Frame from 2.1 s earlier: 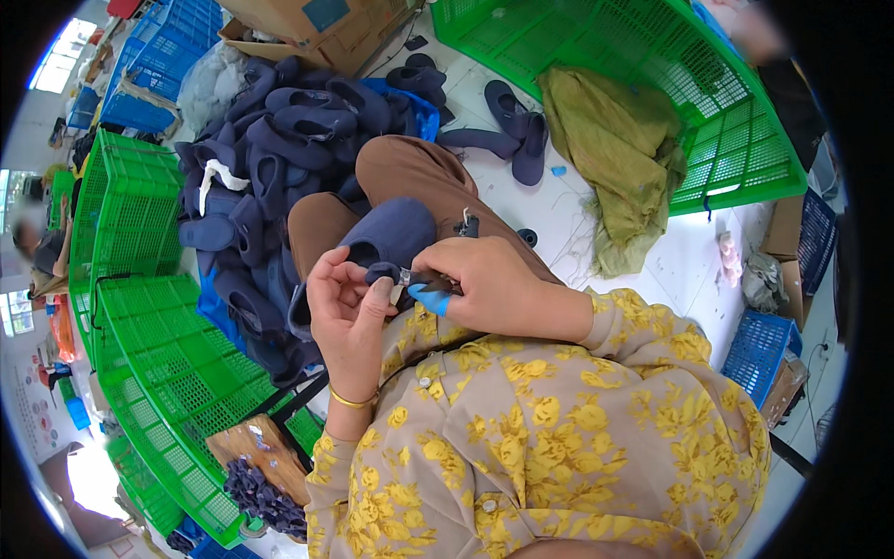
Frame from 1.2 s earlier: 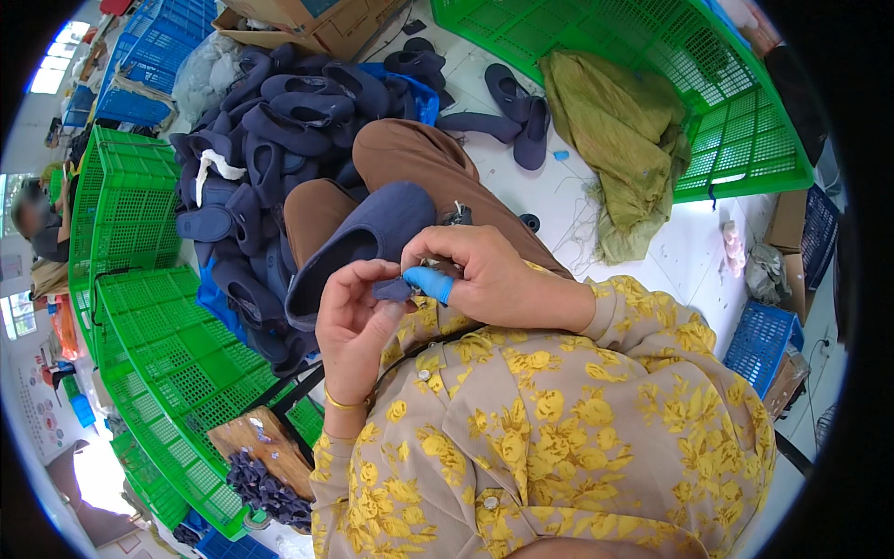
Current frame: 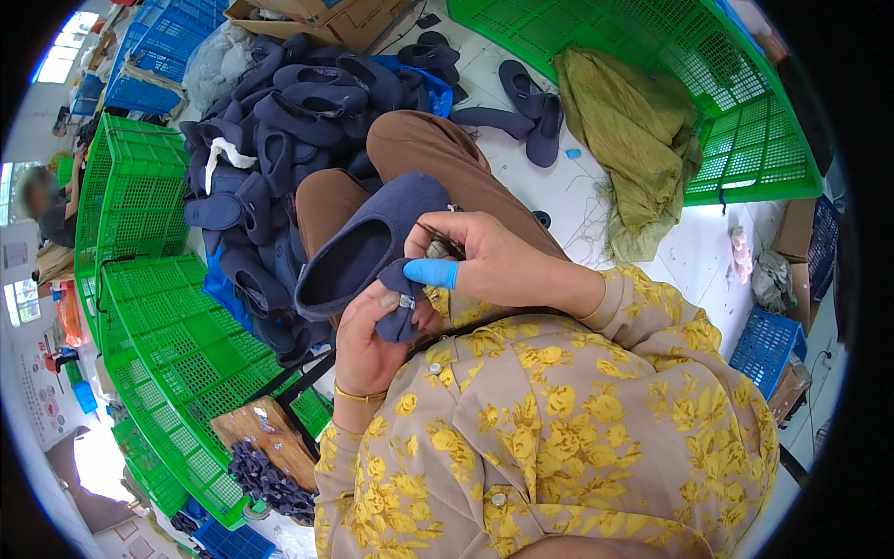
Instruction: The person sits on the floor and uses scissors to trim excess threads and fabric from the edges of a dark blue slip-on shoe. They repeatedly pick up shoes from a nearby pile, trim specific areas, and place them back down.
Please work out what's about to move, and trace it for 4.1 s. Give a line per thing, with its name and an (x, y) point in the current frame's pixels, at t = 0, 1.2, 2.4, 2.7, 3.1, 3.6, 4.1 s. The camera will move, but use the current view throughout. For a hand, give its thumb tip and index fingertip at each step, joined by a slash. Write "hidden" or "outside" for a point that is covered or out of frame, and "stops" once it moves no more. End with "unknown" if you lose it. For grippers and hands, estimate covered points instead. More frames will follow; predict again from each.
dark blue fabric bow: (401, 300) (402, 268) (388, 272) (390, 272) (390, 274) (397, 273) (405, 276)
black thread snips: (444, 243) (455, 221) (448, 286) (448, 284) (451, 283) (459, 282) (466, 285)
left hand: (382, 292)/(408, 289) (396, 288)/(393, 275) (387, 289)/(379, 280) (388, 294)/(379, 284) (397, 301)/(384, 289) (400, 311)/(392, 300) (410, 317)/(404, 305)
right hand: (411, 277)/(415, 268) (421, 240)/(431, 243) (451, 293)/(413, 277) (450, 289)/(416, 275) (456, 289)/(417, 274) (455, 291)/(414, 278) (459, 296)/(423, 281)

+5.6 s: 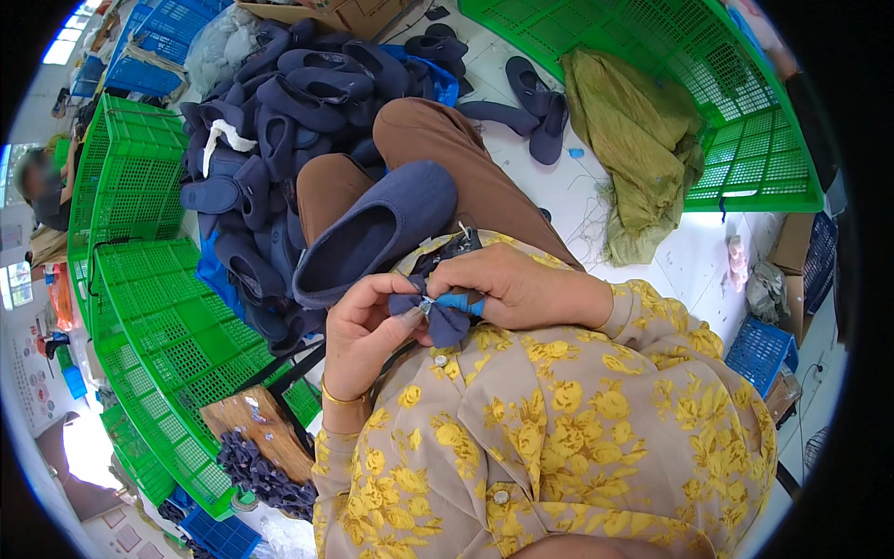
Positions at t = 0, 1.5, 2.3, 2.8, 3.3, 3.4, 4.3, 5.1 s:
dark blue fabric bow: (429, 309) (427, 322) (388, 295) (422, 301) (397, 285) (406, 277) (416, 259) (426, 253)
black thread snips: (465, 286) (482, 281) (496, 252) (447, 230) (529, 204) (479, 253) (483, 211) (487, 246)
left hand: (411, 312)/(410, 286) (408, 320)/(405, 306) (398, 325)/(405, 319) (423, 340)/(430, 335) (416, 321)/(428, 313) (421, 313)/(436, 304) (412, 276)/(402, 256) (407, 269)/(405, 258)
right hand: (468, 300)/(436, 298) (485, 302)/(450, 295) (469, 273)/(456, 267) (425, 262)/(423, 255) (489, 226)/(483, 219) (450, 276)/(445, 265) (451, 234)/(444, 224) (466, 256)/(443, 245)

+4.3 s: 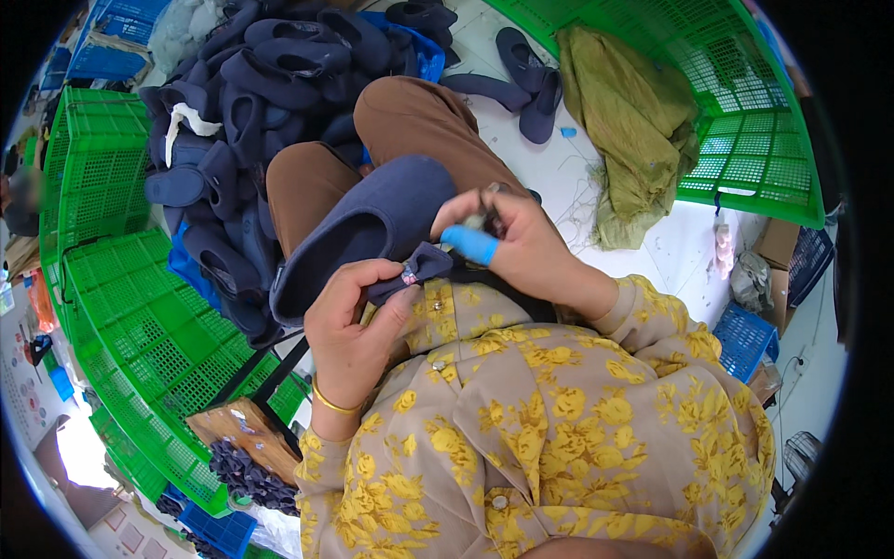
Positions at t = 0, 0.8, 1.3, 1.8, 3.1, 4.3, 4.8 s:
dark blue slip-on shoe: (363, 232) (363, 232) (363, 232) (363, 232) (363, 232) (384, 226) (377, 223)
dark blue fabric bow: (411, 274) (423, 271) (419, 270) (423, 302) (393, 274) (587, 72) (413, 216)
black thread snips: (489, 219) (495, 264) (495, 278) (493, 275) (466, 276) (622, 103) (457, 213)
left hand: (406, 294)/(395, 271) (401, 288)/(401, 281) (407, 290)/(398, 271) (412, 317)/(405, 291) (403, 279)/(385, 257) (385, 241)/(391, 233) (391, 242)/(394, 232)
right hand: (452, 246)/(442, 233) (469, 273)/(444, 264) (469, 276)/(446, 267) (495, 282)/(456, 272) (455, 275)/(434, 255) (558, 101)/(560, 91) (428, 226)/(433, 212)

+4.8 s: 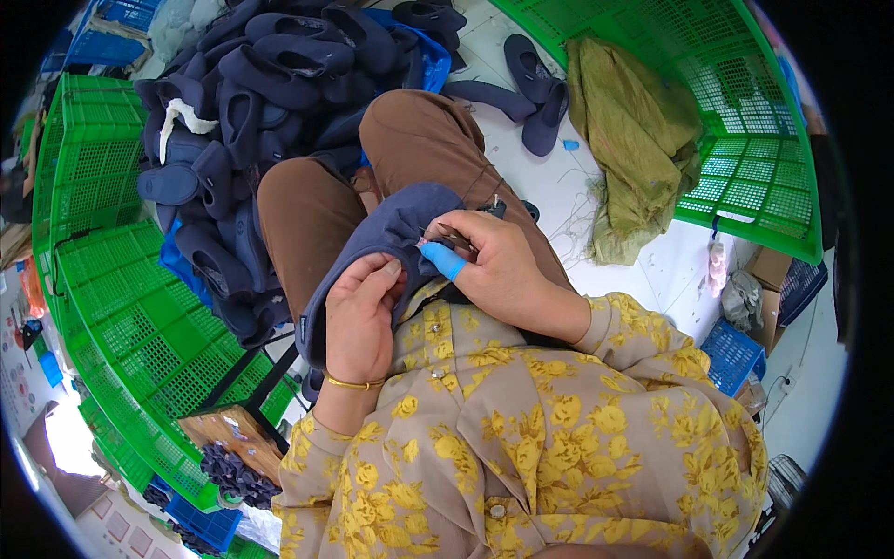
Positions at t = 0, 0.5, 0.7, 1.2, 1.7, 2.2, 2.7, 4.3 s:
dark blue slip-on shoe: (377, 246) (380, 244) (382, 244) (385, 238) (396, 242) (398, 242) (396, 241) (400, 254)
dark blue fabric bow: (415, 242) (411, 243) (409, 243) (403, 246) (406, 264) (404, 267) (404, 269) (415, 279)
black thread snips: (460, 242) (452, 244) (444, 245) (439, 254) (477, 267) (460, 282) (451, 275) (778, 89)
left hand: (390, 267)/(394, 257) (392, 265)/(397, 256) (395, 263)/(399, 257) (405, 250)/(398, 267) (401, 270)/(407, 248) (396, 273)/(402, 252) (398, 276)/(404, 251) (410, 285)/(413, 264)
right hand: (430, 254)/(435, 238) (423, 256)/(437, 241) (426, 259)/(435, 240) (431, 264)/(433, 242) (467, 280)/(453, 262) (463, 293)/(441, 271) (445, 276)/(432, 263) unknown

